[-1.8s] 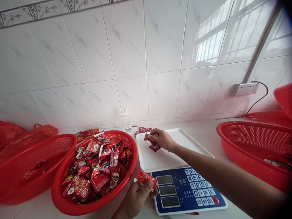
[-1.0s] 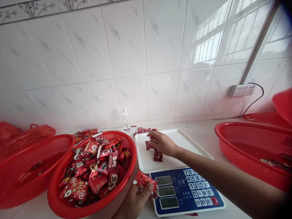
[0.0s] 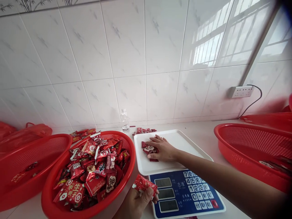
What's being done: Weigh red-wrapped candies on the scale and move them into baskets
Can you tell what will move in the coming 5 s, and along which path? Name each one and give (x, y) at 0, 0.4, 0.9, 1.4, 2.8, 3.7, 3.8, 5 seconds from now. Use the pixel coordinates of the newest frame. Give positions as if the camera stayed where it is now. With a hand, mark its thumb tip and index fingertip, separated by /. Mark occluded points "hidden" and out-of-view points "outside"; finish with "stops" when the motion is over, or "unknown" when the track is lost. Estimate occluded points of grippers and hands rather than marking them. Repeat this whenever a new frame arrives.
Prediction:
bunch of dark red candies: (151, 150) (148, 149) (147, 146) (165, 142) (191, 156) stops
red candy packet with white edges: (146, 185) (146, 185) (145, 184) (146, 184) (145, 187) (141, 177) stops
left hand: (151, 186)/(158, 195) (151, 187)/(158, 194) (151, 186)/(157, 191) (151, 186)/(157, 192) (143, 175)/(154, 194) (148, 180)/(150, 181) (148, 179)/(151, 180) (141, 178)/(148, 200)
right hand: (148, 158)/(145, 143) (146, 153)/(143, 145) (147, 148)/(145, 145) (157, 133)/(156, 135) (188, 143)/(180, 142) (187, 143)/(182, 144) stops

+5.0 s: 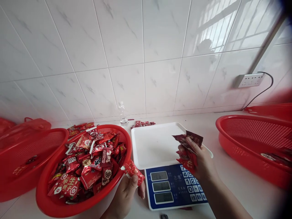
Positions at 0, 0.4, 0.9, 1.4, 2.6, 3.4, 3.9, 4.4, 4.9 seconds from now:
bunch of dark red candies: (188, 150) (188, 150) (188, 149) (187, 150) outside hidden hidden hidden hidden
red candy packet with white edges: (133, 172) (135, 178) (134, 180) (134, 175) (136, 174) (137, 174) (140, 176) (148, 186) (145, 134)
left hand: (135, 173)/(142, 194) (139, 175)/(145, 202) (138, 177)/(148, 197) (141, 174)/(146, 188) (143, 175)/(148, 184) (143, 174)/(149, 185) (143, 176)/(151, 188) (163, 196)/(162, 210) (120, 161)/(126, 150)
right hand: (185, 137)/(180, 138) (186, 137)/(181, 138) (185, 137)/(179, 137) (185, 138)/(179, 137) outside unknown

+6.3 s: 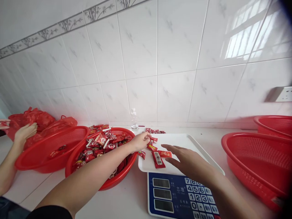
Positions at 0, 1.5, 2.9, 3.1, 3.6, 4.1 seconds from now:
small orange-red candy: (165, 154) (165, 154) (165, 154) (166, 153) (167, 150) (168, 147)
left hand: (149, 140)/(152, 138) (130, 148)/(128, 142) (149, 157)/(151, 141) (156, 165)/(155, 138) (162, 139)/(159, 142) (165, 149)/(161, 141)
right hand: (166, 156)/(161, 146) (162, 157)/(154, 150) (163, 158)/(156, 152) (165, 156)/(159, 150) (168, 155)/(161, 146) (172, 151)/(163, 148)

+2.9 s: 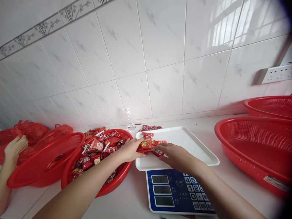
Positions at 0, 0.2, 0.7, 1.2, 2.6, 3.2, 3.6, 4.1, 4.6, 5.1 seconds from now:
bunch of red and gold candies: (150, 147) (152, 147) (151, 147) (150, 150) (151, 150) (159, 154) (159, 154) (144, 147) (144, 144) (148, 147)
small orange-red candy: (159, 143) (160, 143) (160, 143) (161, 144) (166, 143) (156, 138) (118, 152) (112, 155) (111, 155) (114, 154)
left hand: (146, 156)/(146, 139) (153, 162)/(150, 136) (157, 135)/(155, 139) (160, 146)/(156, 137) (164, 153)/(157, 138) (160, 143)/(157, 131) (127, 152)/(131, 146) (127, 155)/(131, 149) (127, 155)/(132, 149) (127, 154)/(134, 151)
right hand: (159, 155)/(152, 150) (161, 152)/(155, 147) (164, 151)/(156, 142) (168, 146)/(159, 144) (169, 144)/(163, 144) (158, 143)/(155, 134) (153, 148)/(148, 142) (146, 157)/(137, 148) (144, 155)/(140, 138) (136, 139)/(138, 137)

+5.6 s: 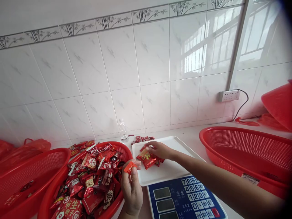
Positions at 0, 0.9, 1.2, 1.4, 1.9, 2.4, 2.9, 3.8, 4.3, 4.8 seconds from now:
bunch of red and gold candies: (150, 157) (144, 154) (151, 143) (157, 142) (161, 149) (160, 152) (159, 151) (158, 151) (159, 152) (157, 156)
small orange-red candy: (130, 167) (135, 168) (138, 170) (139, 170) (145, 167) (146, 165) (144, 165) (141, 166) (134, 165) (148, 166)
left hand: (132, 167)/(138, 165) (138, 170)/(142, 165) (141, 171)/(144, 166) (142, 172)/(146, 167) (146, 169)/(143, 157) (155, 172)/(156, 165) (150, 170)/(153, 165) (149, 169)/(151, 165) (143, 168)/(144, 162) (152, 171)/(156, 164)
right hand: (146, 147)/(144, 146) (140, 160)/(140, 151) (143, 142)/(144, 140) (150, 132)/(151, 135) (159, 134)/(156, 137) (159, 137)/(155, 139) (158, 137)/(156, 139) (160, 138)/(158, 141) (162, 141)/(162, 144) (157, 143)/(154, 147)

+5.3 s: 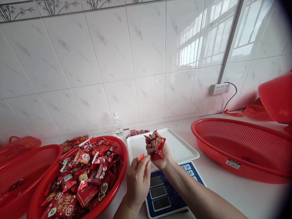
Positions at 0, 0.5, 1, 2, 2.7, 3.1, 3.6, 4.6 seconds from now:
bunch of red and gold candies: (155, 145) (198, 131) (215, 134) (193, 130) (199, 128) (199, 129) (199, 130) (230, 120)
left hand: (147, 163)/(151, 156) (149, 166)/(154, 161) (145, 166)/(151, 156) (143, 163)/(145, 157) stops
right hand: (154, 133)/(152, 137) (197, 123)/(191, 123) (210, 125)/(206, 125) (187, 122)/(183, 119) (194, 116)/(191, 118) (193, 119)/(189, 119) (192, 121)/(189, 119) (224, 105)/(215, 105)

